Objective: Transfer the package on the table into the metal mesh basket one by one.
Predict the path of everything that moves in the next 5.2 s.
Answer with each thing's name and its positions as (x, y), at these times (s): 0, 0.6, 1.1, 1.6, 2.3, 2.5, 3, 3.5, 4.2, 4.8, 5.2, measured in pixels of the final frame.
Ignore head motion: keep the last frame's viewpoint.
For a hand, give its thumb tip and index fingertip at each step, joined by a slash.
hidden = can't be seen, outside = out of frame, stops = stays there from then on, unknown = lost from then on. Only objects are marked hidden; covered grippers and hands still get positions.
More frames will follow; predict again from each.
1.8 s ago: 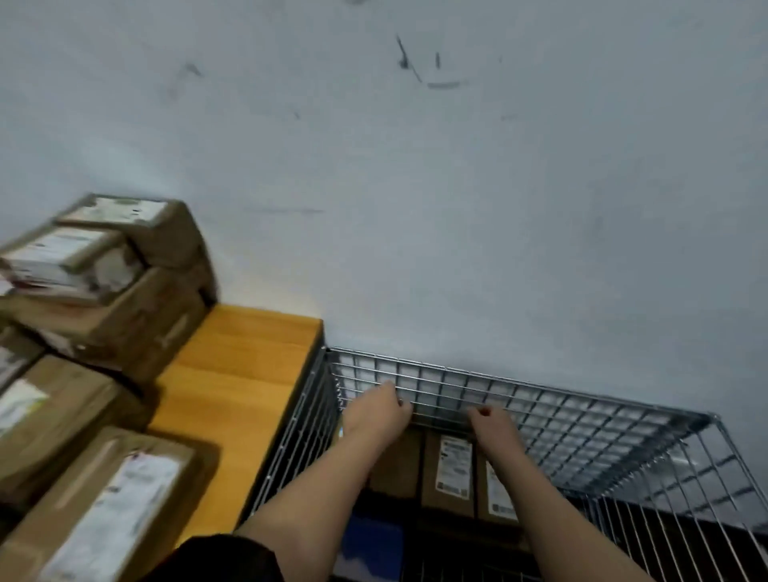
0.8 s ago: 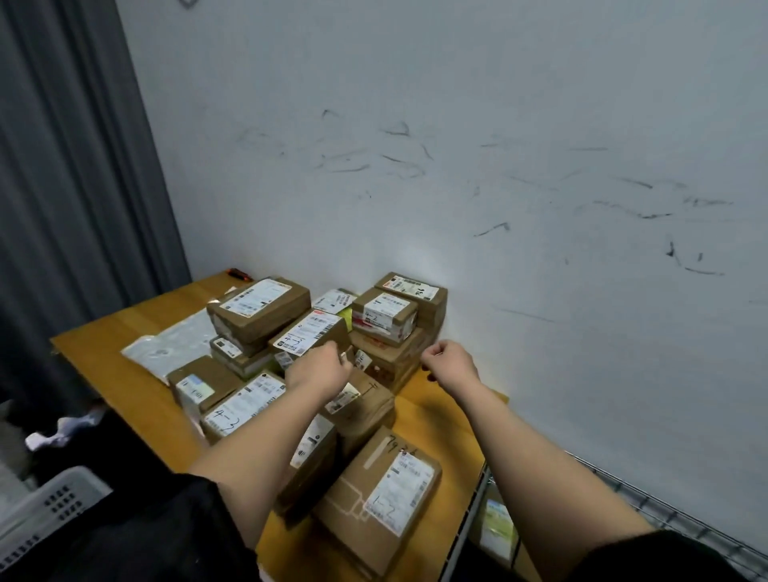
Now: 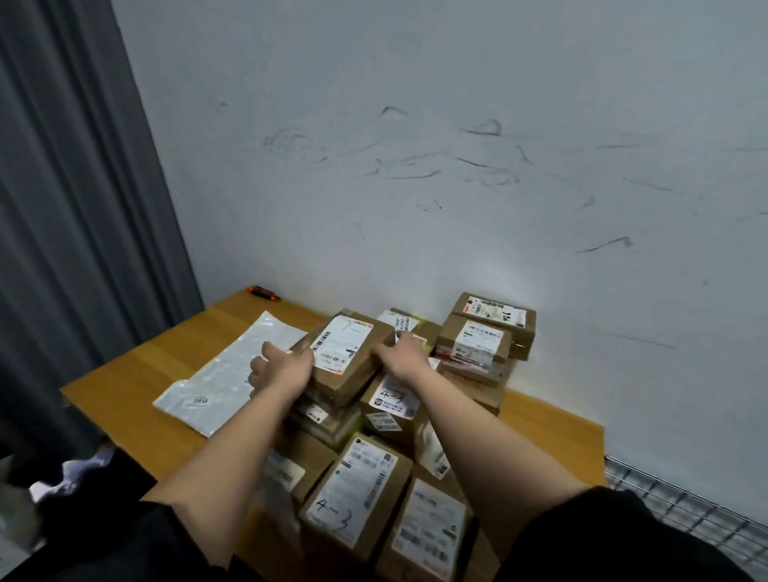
cardboard box with label marked 1-1: (343, 350) (331, 336) (428, 282) outside outside outside outside outside outside stops
left hand: (308, 342)/(265, 344) (297, 331)/(286, 347) (380, 284)/(377, 292) (739, 428)/(717, 431) outside outside outside outside outside (704, 551)/(693, 559) (633, 475)/(624, 482)
right hand: (373, 344)/(397, 337) (353, 321)/(386, 306) (446, 263)/(482, 248) outside outside outside outside outside outside (716, 581)/outside (687, 494)/(693, 503)

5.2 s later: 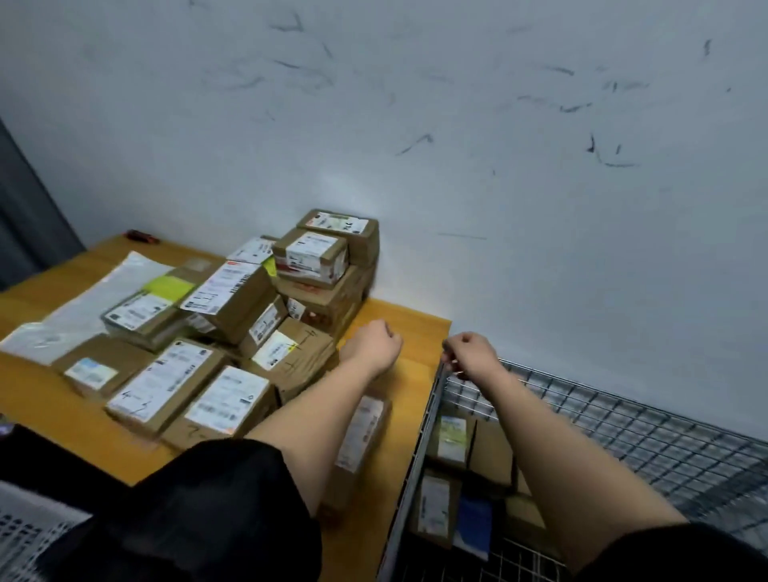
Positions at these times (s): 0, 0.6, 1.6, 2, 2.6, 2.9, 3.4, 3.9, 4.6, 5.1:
narrow cardboard box with red-cornered label marked 4-3: (226, 296) (226, 296) (237, 297) (249, 292) (385, 268) (504, 329) (524, 456) (488, 513) (476, 511) (477, 516)
left hand: (399, 333)/(397, 342) (231, 294)/(233, 303) (196, 287)/(195, 274) (205, 284)/(208, 273) (346, 260)/(347, 237) (482, 327)/(473, 311) (517, 461)/(501, 443) (482, 517)/(473, 496) (470, 527)/(469, 498) (480, 495)/(474, 497)
right hand: (451, 345)/(450, 351) (321, 301)/(319, 309) (221, 283)/(248, 292) (225, 288)/(257, 297) (371, 259)/(391, 279) (518, 320)/(519, 336) (532, 457)/(547, 459) (489, 519)/(497, 520) (476, 514)/(489, 522) (507, 522)/(506, 529)

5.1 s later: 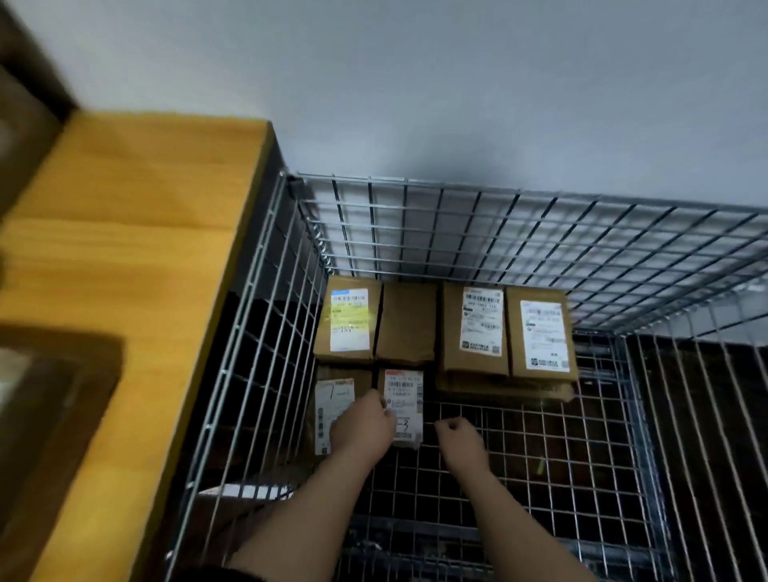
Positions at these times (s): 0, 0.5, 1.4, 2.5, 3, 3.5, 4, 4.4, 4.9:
small cardboard box with wraparound white label: outside outside outside outside hidden (351, 118) (422, 281) (382, 296) (358, 282)
left hand: (389, 403)/(384, 404) (152, 248)/(174, 290) unknown
right hand: (436, 418)/(437, 423) (347, 230)/(338, 260) outside unknown

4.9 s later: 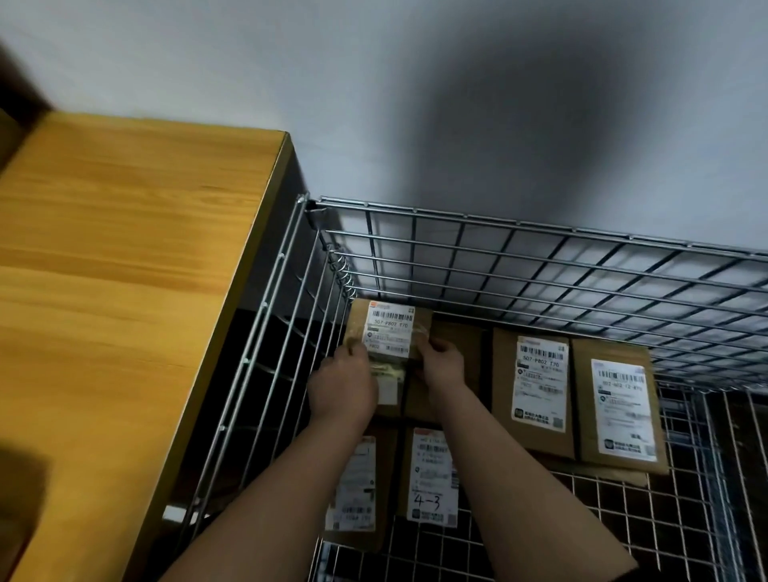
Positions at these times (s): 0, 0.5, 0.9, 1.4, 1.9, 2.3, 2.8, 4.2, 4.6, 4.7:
left hand: (364, 364)/(355, 334) (393, 361)/(379, 351) (170, 280)/(191, 268) unknown
right hand: (415, 337)/(425, 342) (455, 368)/(452, 373) (395, 277)/(376, 316) unknown

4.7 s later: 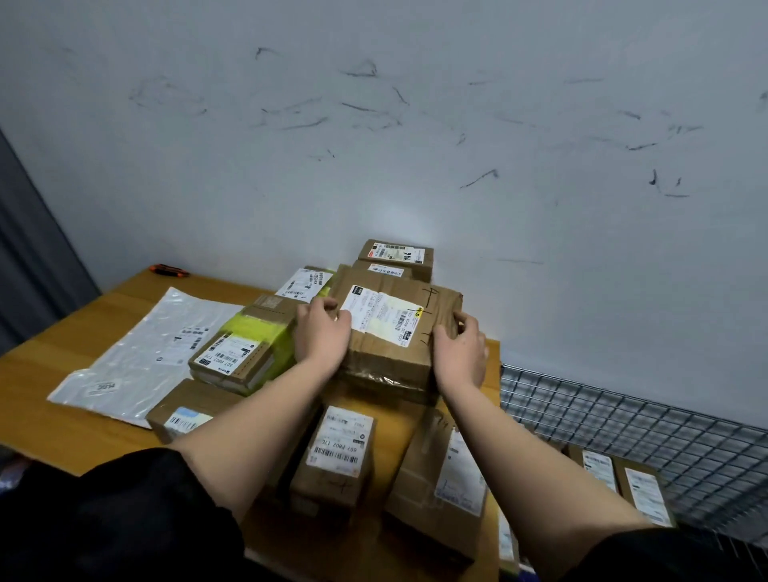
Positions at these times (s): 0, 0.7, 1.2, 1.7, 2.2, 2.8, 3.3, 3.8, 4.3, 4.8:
wide creased cardboard box with white and yellow label: (389, 324) (615, 334) outside outside (689, 540) (639, 557) (632, 554) (635, 552) (660, 563) (660, 563)
left hand: (341, 310)/(334, 301) (534, 305)/(524, 300) (681, 415)/(650, 395) (677, 498)/(638, 482) (619, 554)/(590, 540) outside/(580, 580) outside outside/(559, 581) outside (656, 453)/(637, 457)
right hand: (441, 324)/(457, 312) (676, 324)/(687, 310) outside outside (687, 579)/outside outside outside outside outside (706, 456)/(713, 469)

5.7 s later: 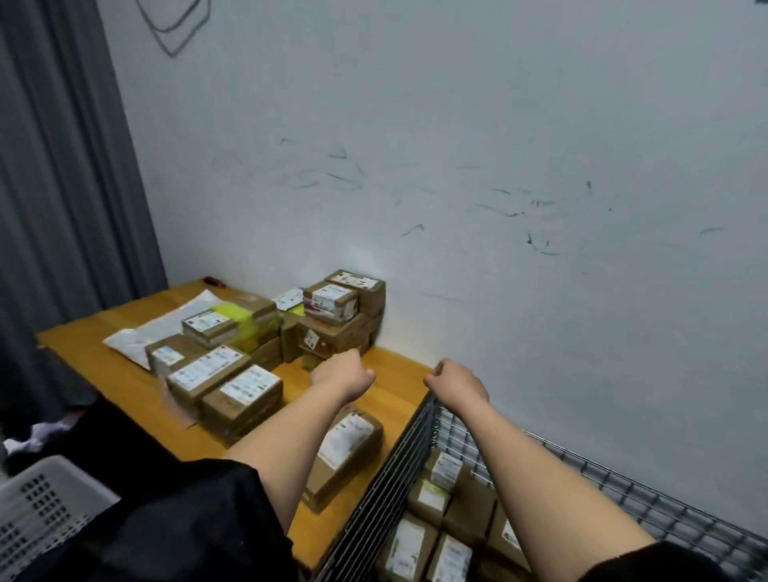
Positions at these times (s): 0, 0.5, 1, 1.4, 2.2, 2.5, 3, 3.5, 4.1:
small cardboard box with red-white tape marked 4-2: (331, 301) (331, 301) (331, 301) (331, 301) (330, 299) (331, 298) (353, 280) (447, 380) (471, 469)
left hand: (370, 365)/(358, 365) (273, 325)/(268, 329) (261, 307)/(258, 313) (264, 288)/(261, 295) (312, 282)/(304, 290) (313, 284)/(310, 293) (332, 265)/(331, 267) (425, 356)/(419, 361) (449, 451)/(442, 449)
right hand: (431, 375)/(436, 376) (340, 351)/(346, 357) (329, 319)/(337, 325) (329, 301)/(338, 307) (340, 290)/(354, 304) (339, 290)/(349, 301) (358, 273)/(379, 278) (462, 375)/(479, 388) (480, 470)/(495, 484)

